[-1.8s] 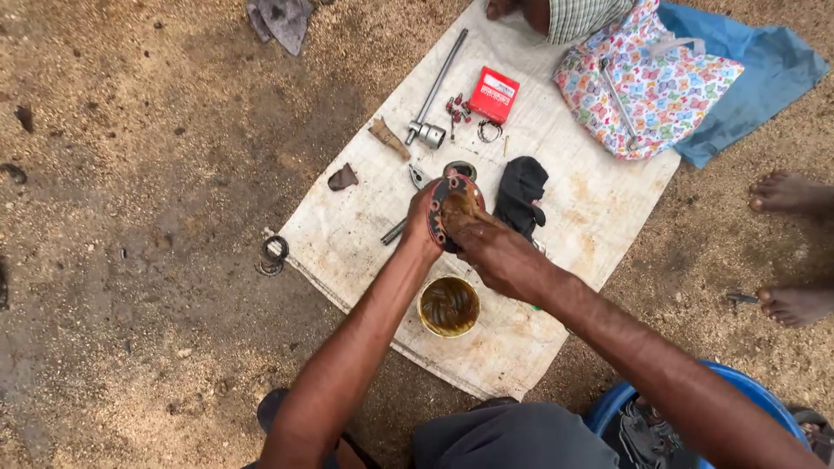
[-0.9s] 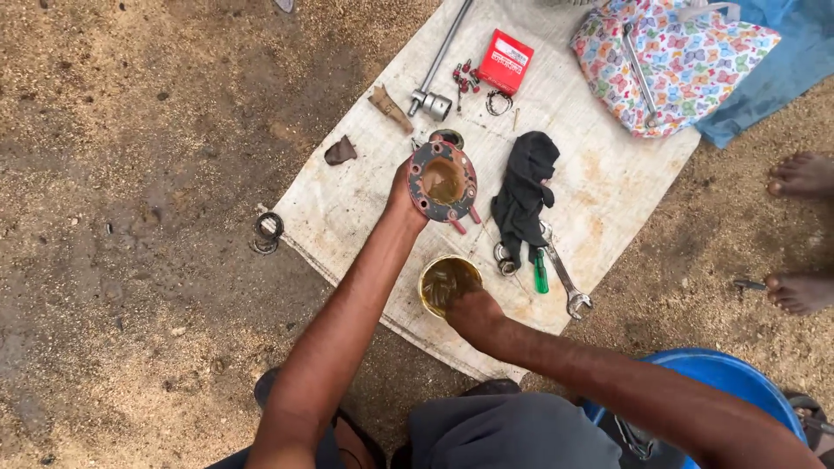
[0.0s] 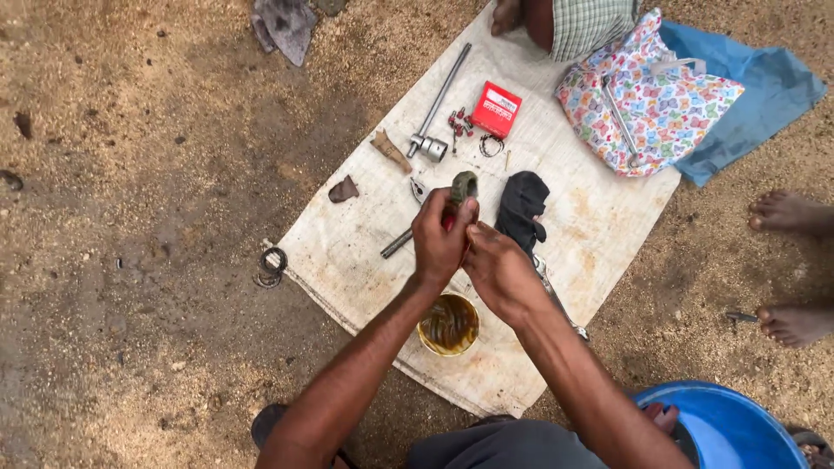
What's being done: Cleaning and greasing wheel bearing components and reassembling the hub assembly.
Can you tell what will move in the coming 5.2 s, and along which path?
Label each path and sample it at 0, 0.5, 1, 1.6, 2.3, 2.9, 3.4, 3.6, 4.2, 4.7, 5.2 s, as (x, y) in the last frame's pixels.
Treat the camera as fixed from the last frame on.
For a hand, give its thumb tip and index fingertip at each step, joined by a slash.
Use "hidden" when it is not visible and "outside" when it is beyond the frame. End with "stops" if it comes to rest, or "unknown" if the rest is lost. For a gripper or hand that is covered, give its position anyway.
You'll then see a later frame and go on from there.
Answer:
round flanged hub cap: (452, 221) (433, 219) (449, 231) (452, 234) (466, 233) (444, 209) (452, 224) (457, 229) (455, 225) (446, 238) (448, 253)
wheel bearing: (463, 188) (427, 175) (464, 194) (467, 196) (486, 199) (456, 171) (467, 187) (482, 194) (437, 176) (470, 201) (483, 226)
left hand: (473, 201)/(464, 203) (419, 176)/(423, 187) (451, 192)/(460, 203) (458, 192)/(463, 203) (476, 190)/(480, 204) (442, 166)/(456, 181) (451, 180)/(460, 189) (473, 188)/(476, 203) (435, 177)/(432, 193) (452, 192)/(461, 200) (474, 219)/(482, 226)
right hand: (473, 227)/(455, 221) (461, 276)/(469, 260) (478, 337)/(464, 338) (440, 361)/(441, 344) (506, 272)/(480, 249) (432, 342)/(436, 328) (462, 290)/(468, 260) (483, 265)/(447, 233) (439, 285)/(450, 229) (506, 268)/(476, 245) (513, 276)/(461, 259)

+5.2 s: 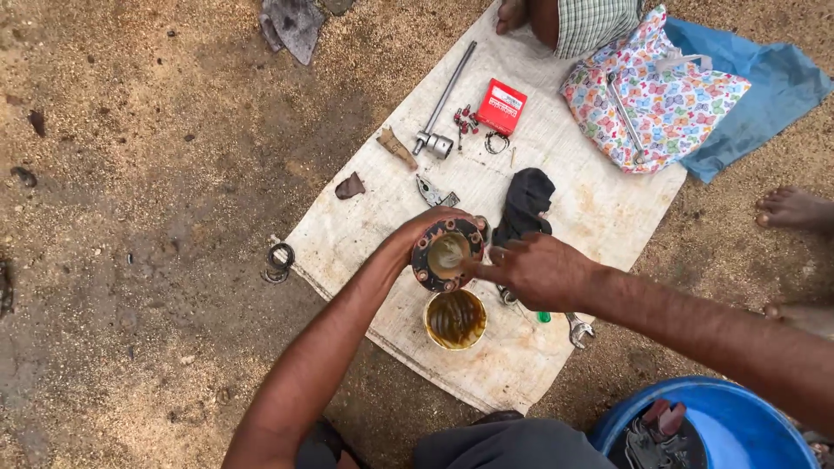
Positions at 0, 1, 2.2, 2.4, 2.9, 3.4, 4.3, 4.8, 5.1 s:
round flanged hub cap: (448, 254) (448, 265) (435, 246) (448, 253) (492, 210) (467, 200) (448, 170) stops
wheel bearing: (482, 227) hidden (456, 213) (453, 213) (474, 212) (471, 197) (445, 169) stops
white tub of grease: (455, 319) (455, 319) (455, 319) (455, 319) (455, 319) (455, 319) (425, 300) (432, 252) (455, 250)
left hand: (473, 219)/(482, 226) (476, 235)/(477, 243) (424, 192)/(433, 202) (424, 207)/(423, 214) (438, 212)/(435, 222) (445, 207)/(433, 208) (401, 302)/(395, 296) (390, 234)/(388, 236) (397, 230)/(389, 232)
right hand: (513, 275)/(460, 259) (488, 272)/(443, 267) (461, 246)/(457, 243) (474, 251)/(471, 248) (507, 219)/(501, 218) (475, 219)/(476, 229) (461, 272)/(452, 253) (426, 322)/(431, 263) (504, 257)/(462, 271)

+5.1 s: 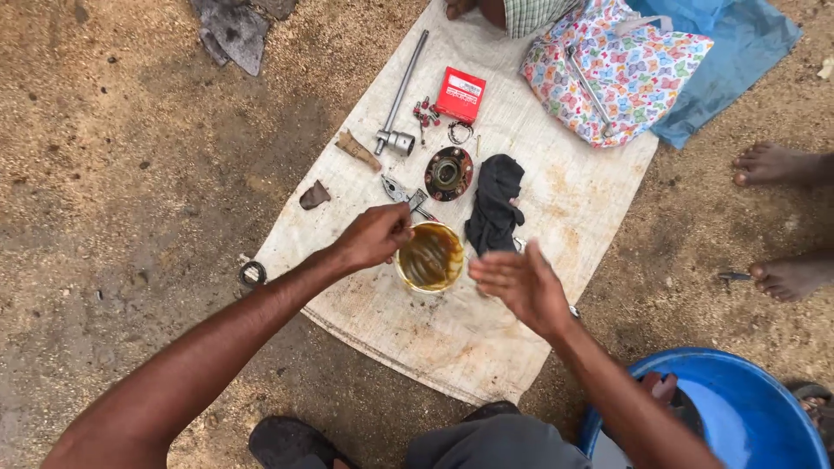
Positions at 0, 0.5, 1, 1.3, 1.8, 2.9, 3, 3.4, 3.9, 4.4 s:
white tub of grease: (429, 257) (432, 256) (456, 252) (434, 212) (451, 234) (429, 189) (417, 174) (427, 184) (450, 189) (432, 149)
left hand: (411, 231)/(403, 233) (420, 232)/(412, 235) (449, 237)/(432, 205) (443, 231)/(402, 154) (445, 234)/(415, 178) (418, 230)/(400, 117) (408, 216)/(379, 106) (409, 229)/(385, 119) (412, 182)/(397, 147) (417, 160)/(369, 99)
right hand: (521, 252)/(479, 268) (494, 246)/(471, 247) (497, 249)/(496, 240) (486, 240)/(480, 218) (531, 198)/(506, 165) (495, 207)/(463, 210) (529, 215)/(480, 272) (543, 187)/(482, 241) (619, 179)/(561, 159) (508, 224)/(500, 147)

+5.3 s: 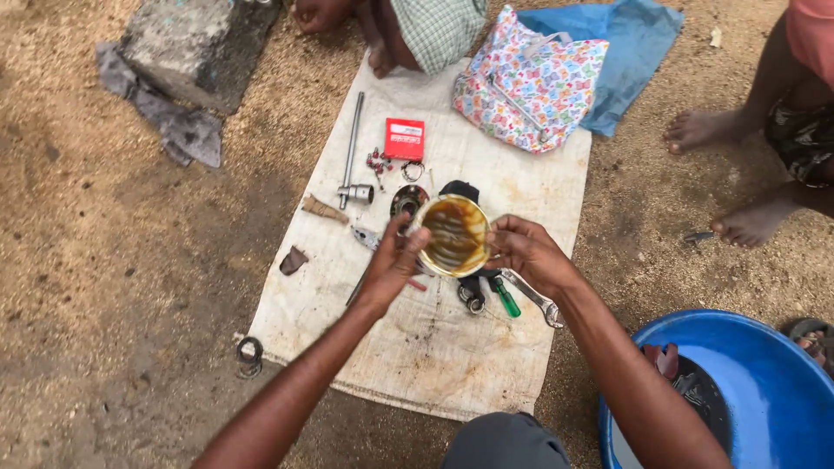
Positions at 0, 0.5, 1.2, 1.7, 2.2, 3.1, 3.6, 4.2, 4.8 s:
white tub of grease: (452, 236) (547, 215) hidden hidden hidden hidden hidden hidden hidden
black rag: (460, 195) (454, 260) (548, 389) hidden hidden hidden hidden hidden hidden
left hand: (420, 235)/(404, 214) (462, 276)/(465, 261) (606, 427)/(558, 353) unknown
right hand: (493, 233)/(489, 233) (557, 245)/(550, 237) (485, 400)/(462, 382) unknown

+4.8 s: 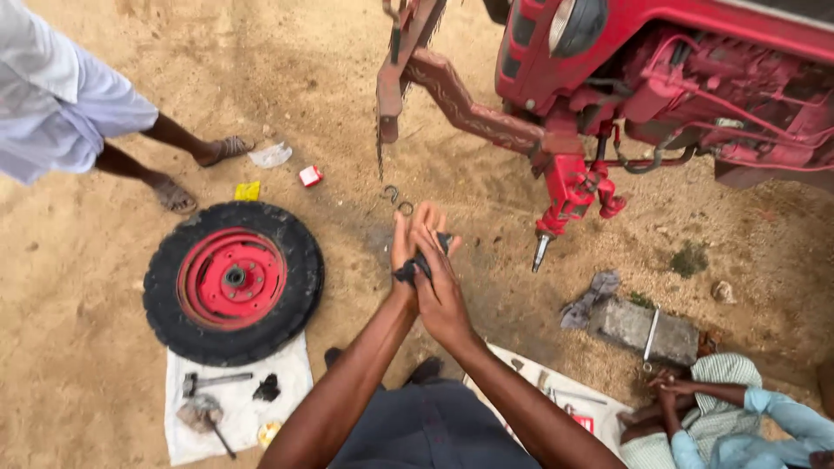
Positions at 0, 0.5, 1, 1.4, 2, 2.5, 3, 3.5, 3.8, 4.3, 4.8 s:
black rag: (421, 263) (401, 238) (441, 235) (419, 229) (424, 264) (450, 258) (442, 276) (465, 257) (434, 239) (445, 278) (419, 229)
left hand: (396, 214)/(426, 200) (386, 230)/(426, 208) (424, 235)/(428, 230) (365, 201)/(368, 193) (395, 202)/(390, 197) (406, 254)/(399, 243) (442, 252)/(458, 238) (434, 234)/(457, 234) (398, 240)/(410, 208) (450, 250)/(464, 245) (404, 238)/(427, 237)
right hand: (429, 266)/(419, 228) (417, 250)/(390, 224) (465, 229)/(460, 221) (503, 265)/(503, 266) (447, 287)/(457, 263) (483, 262)/(493, 255) (492, 245)/(463, 216) (436, 251)/(449, 212) (367, 272)/(379, 214) (478, 235)/(472, 208) (375, 274)/(403, 234)

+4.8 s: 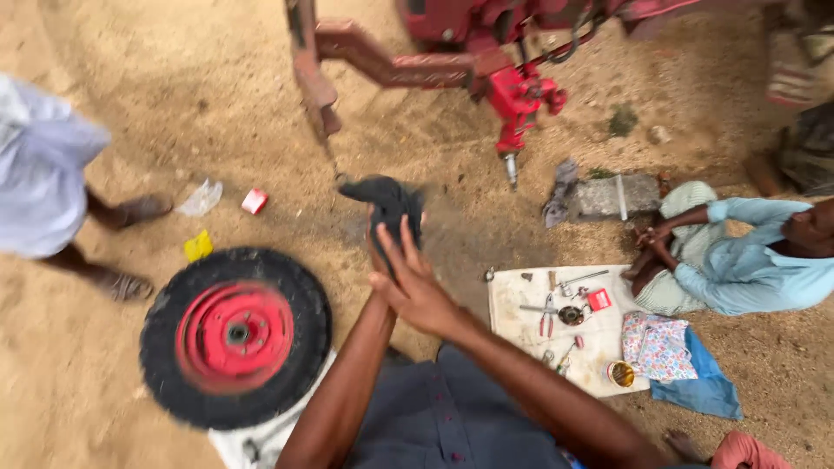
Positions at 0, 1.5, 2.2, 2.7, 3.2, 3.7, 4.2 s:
black rag: (391, 214) (385, 214) (357, 247) (322, 271) (307, 264) (301, 266) (296, 292)
thin metal ring: (355, 193) (355, 193) (355, 193) (355, 193) (356, 181) (338, 185) (304, 258)
left hand: (378, 231)/(399, 220) (387, 198)/(407, 192) (370, 245)/(341, 234) (308, 264)/(311, 260) (304, 261)/(305, 254) (300, 272)/(295, 258) (295, 298)/(282, 292)
right hand: (371, 274)/(380, 223) (393, 268)/(388, 224) (366, 220)/(351, 223) (372, 213)/(370, 218) (367, 185)/(370, 185) (356, 181)/(356, 183) (320, 257)/(321, 257)

